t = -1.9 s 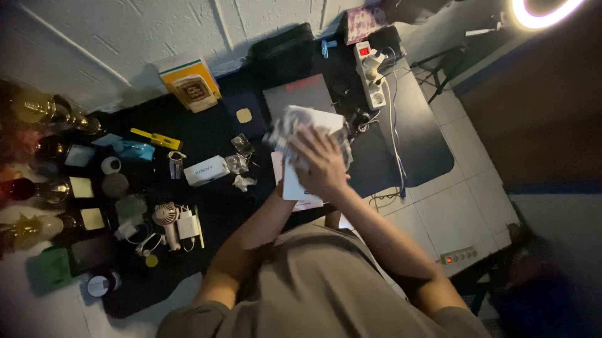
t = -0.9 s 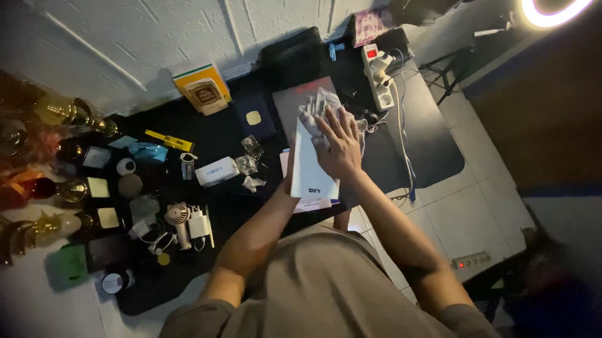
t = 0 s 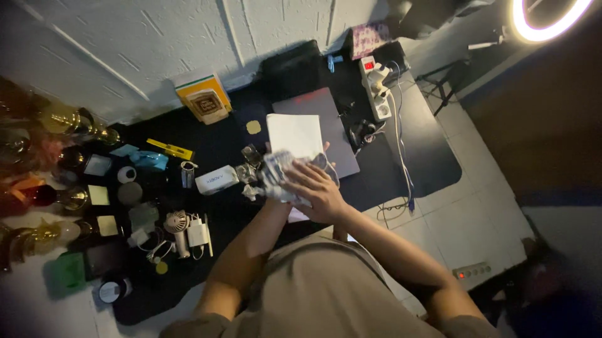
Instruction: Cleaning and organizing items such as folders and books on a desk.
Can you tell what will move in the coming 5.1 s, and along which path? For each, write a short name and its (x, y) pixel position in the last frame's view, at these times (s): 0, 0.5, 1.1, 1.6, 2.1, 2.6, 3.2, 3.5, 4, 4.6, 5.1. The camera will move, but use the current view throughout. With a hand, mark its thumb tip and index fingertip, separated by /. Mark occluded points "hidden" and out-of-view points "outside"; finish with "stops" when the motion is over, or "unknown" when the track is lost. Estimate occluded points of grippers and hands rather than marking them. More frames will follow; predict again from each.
pale blue-white DIY notebook: (295, 152) (305, 162) (298, 161) (303, 169) (289, 164) (278, 164) (274, 162) (290, 166) stops
gray checked cloth: (287, 176) (291, 160) (287, 155) (300, 139) (291, 151) (279, 175) (276, 172) (288, 132) (291, 140) (296, 146) (287, 171)
left hand: (272, 146)/(308, 132) (277, 155)/(296, 138) (269, 158)/(289, 140) (269, 156)/(293, 141) (255, 156)/(287, 141) (257, 159)/(281, 142) (256, 152)/(281, 149) (264, 155)/(286, 141) (265, 157)/(288, 142) (272, 165)/(290, 151) (274, 160)/(294, 147)
right hand: (290, 203)/(282, 182) (292, 186)/(284, 165) (285, 183)/(278, 160) (296, 167)/(291, 143) (293, 177)/(288, 157) (291, 199)/(280, 179) (284, 196)/(275, 175) (283, 160)/(279, 138) (289, 167)/(283, 145) (294, 172)/(289, 149) (296, 194)/(289, 174)

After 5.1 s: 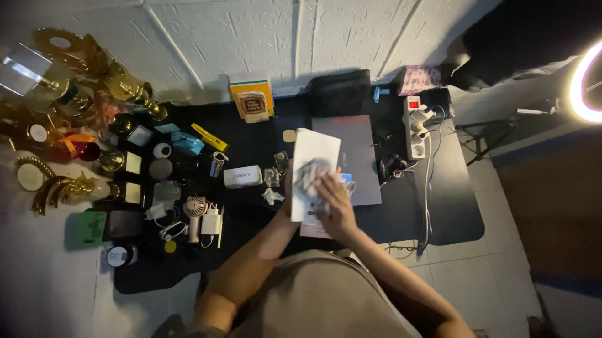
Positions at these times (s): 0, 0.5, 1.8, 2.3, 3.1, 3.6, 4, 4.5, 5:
pale blue-white DIY notebook: (314, 176) (322, 181) (339, 171) (334, 161) (328, 153) (327, 170) (301, 145) (308, 144) (321, 162)
gray checked cloth: (315, 180) (335, 179) (329, 155) (321, 149) (316, 150) (335, 131) (334, 152) (319, 168) (363, 167)
left hand: (303, 167)/(325, 160) (325, 170)/(321, 153) (299, 168)/(333, 167) (295, 169)/(331, 162) (303, 166)/(328, 156) (301, 171)/(332, 162) (273, 151)/(315, 139) (270, 149)/(315, 150) (281, 153)/(316, 148)
right hand: (317, 205)/(317, 183) (334, 192)/(323, 180) (324, 175)/(323, 155) (311, 178)/(315, 153) (311, 176)/(314, 152) (329, 160)/(330, 136) (329, 174)/(329, 154) (316, 194)/(312, 175) (367, 167)/(359, 158)

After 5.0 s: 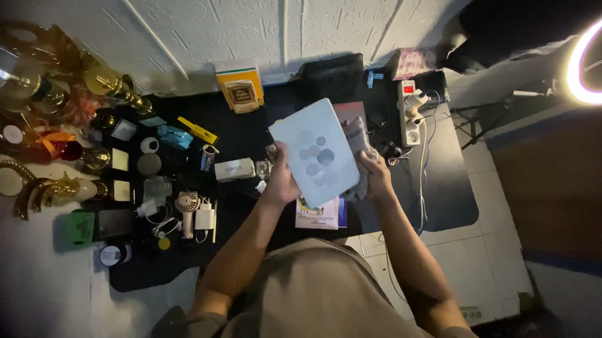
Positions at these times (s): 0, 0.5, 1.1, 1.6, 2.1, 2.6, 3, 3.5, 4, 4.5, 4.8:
pale blue-white DIY notebook: (315, 152) (315, 162) (310, 167) (312, 166) (316, 158) (305, 149) (306, 151) (318, 157) (334, 158) (322, 166) (320, 163)
gray checked cloth: (358, 155) (317, 175) (323, 149) (325, 129) (305, 148) (304, 168) (323, 140) (310, 152) (370, 164) (320, 177) (309, 176)
left hand: (273, 144)/(309, 138) (311, 156)/(322, 155) (292, 151)/(314, 139) (286, 147)/(312, 137) (283, 152)/(311, 137) (271, 134)/(309, 125) (275, 132)/(309, 123) (278, 139)/(319, 128) (306, 139)/(322, 138) (315, 159)/(338, 156) (298, 157)/(325, 152)
right hand: (363, 155)/(354, 146) (312, 193)/(311, 171) (309, 170)/(309, 143) (312, 150)/(312, 126) (299, 172)/(292, 150) (300, 195)/(294, 176) (312, 165)/(312, 139) (307, 174)/(299, 154) (368, 169)/(351, 163) (314, 201)/(315, 177) (305, 200)/(290, 183)

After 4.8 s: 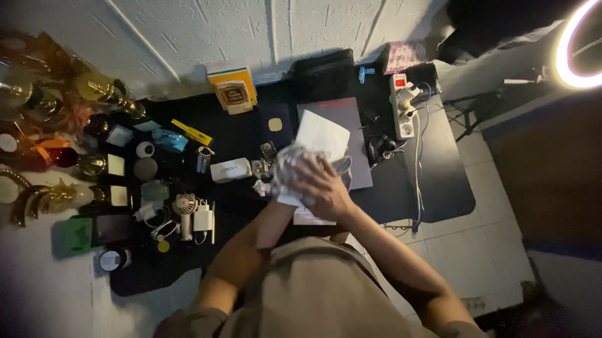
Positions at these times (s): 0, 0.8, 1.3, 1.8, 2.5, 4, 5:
pale blue-white DIY notebook: (314, 158) (312, 161) (305, 165) (286, 160) (323, 170) (209, 83) (371, 171)
gray checked cloth: (301, 169) (304, 134) (351, 146) (398, 188) (406, 185) stops
white illustrated paperback book: (312, 207) (312, 207) (312, 207) (312, 207) (312, 207) (312, 207) (313, 191)
left hand: (292, 152)/(318, 146) (289, 149)/(308, 134) (276, 147)/(299, 134) (277, 149)/(299, 144) (312, 168)/(310, 158) (209, 107)/(207, 101) (306, 197)/(289, 177)
right hand: (299, 194)/(284, 178) (299, 158)/(291, 135) (353, 147)/(356, 139) (403, 178)/(410, 179) (343, 175)/(344, 167) (260, 93)/(259, 91) (398, 169)/(401, 167)

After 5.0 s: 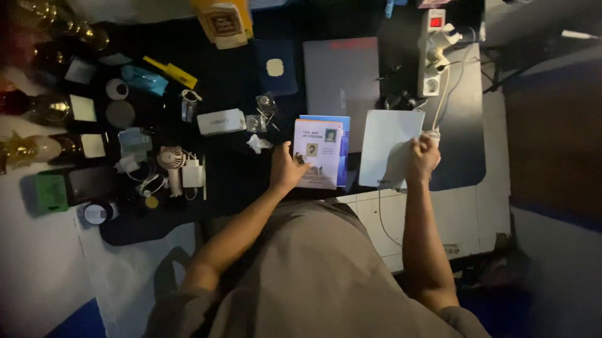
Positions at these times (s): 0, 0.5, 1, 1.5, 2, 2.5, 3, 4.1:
pale blue-white DIY notebook: (390, 148) (382, 159) (382, 158) (367, 155) (309, 156) (290, 153) (298, 149) hidden
white illustrated paperback book: (317, 154) (314, 156) (318, 156) (282, 144) (266, 148) (234, 146) (257, 149) (302, 157)
blue Paperline writing pad: (337, 146) (337, 146) (337, 146) (337, 146) (337, 146) (337, 146) (328, 147) (382, 133)
left hand: (311, 164)/(292, 141) (311, 167)/(293, 152) (313, 167)/(301, 151) (277, 162)/(281, 144) (263, 165)/(270, 154) (236, 159)/(243, 149) (252, 169)/(255, 150) (301, 168)/(295, 157)
right hand: (415, 137)/(419, 135) (400, 147)/(404, 142) (400, 146)/(403, 142) (388, 144)/(389, 139) (328, 142)/(329, 137) (321, 139)/(320, 132) (339, 157)/(345, 158) (395, 150)/(399, 141)

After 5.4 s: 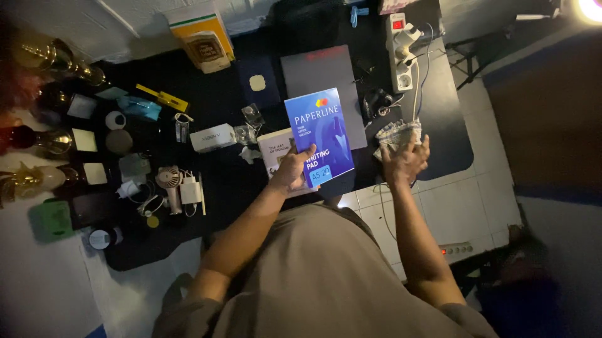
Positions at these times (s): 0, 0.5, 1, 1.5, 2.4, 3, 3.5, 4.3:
gray checked cloth: (399, 140) (404, 144) (326, 124) (329, 115) (341, 112) (373, 130) (371, 134) (299, 152)
blue Paperline writing pad: (319, 137) (312, 136) (340, 141) (337, 139) (330, 130) (326, 111) (336, 123) (323, 133)
left hand: (313, 145)/(313, 136) (300, 140)/(312, 132) (309, 138)/(334, 132) (335, 165)/(338, 150) (316, 133)/(322, 123) (290, 111)/(313, 106) (318, 123)/(314, 115) (286, 142)/(318, 122)
right hand: (385, 150)/(418, 131) (410, 151)/(416, 144) (317, 151)/(318, 124) (328, 124)/(344, 96) (336, 130)/(347, 103) (386, 123)/(378, 119) (384, 132)/(362, 119) (307, 179)/(294, 155)

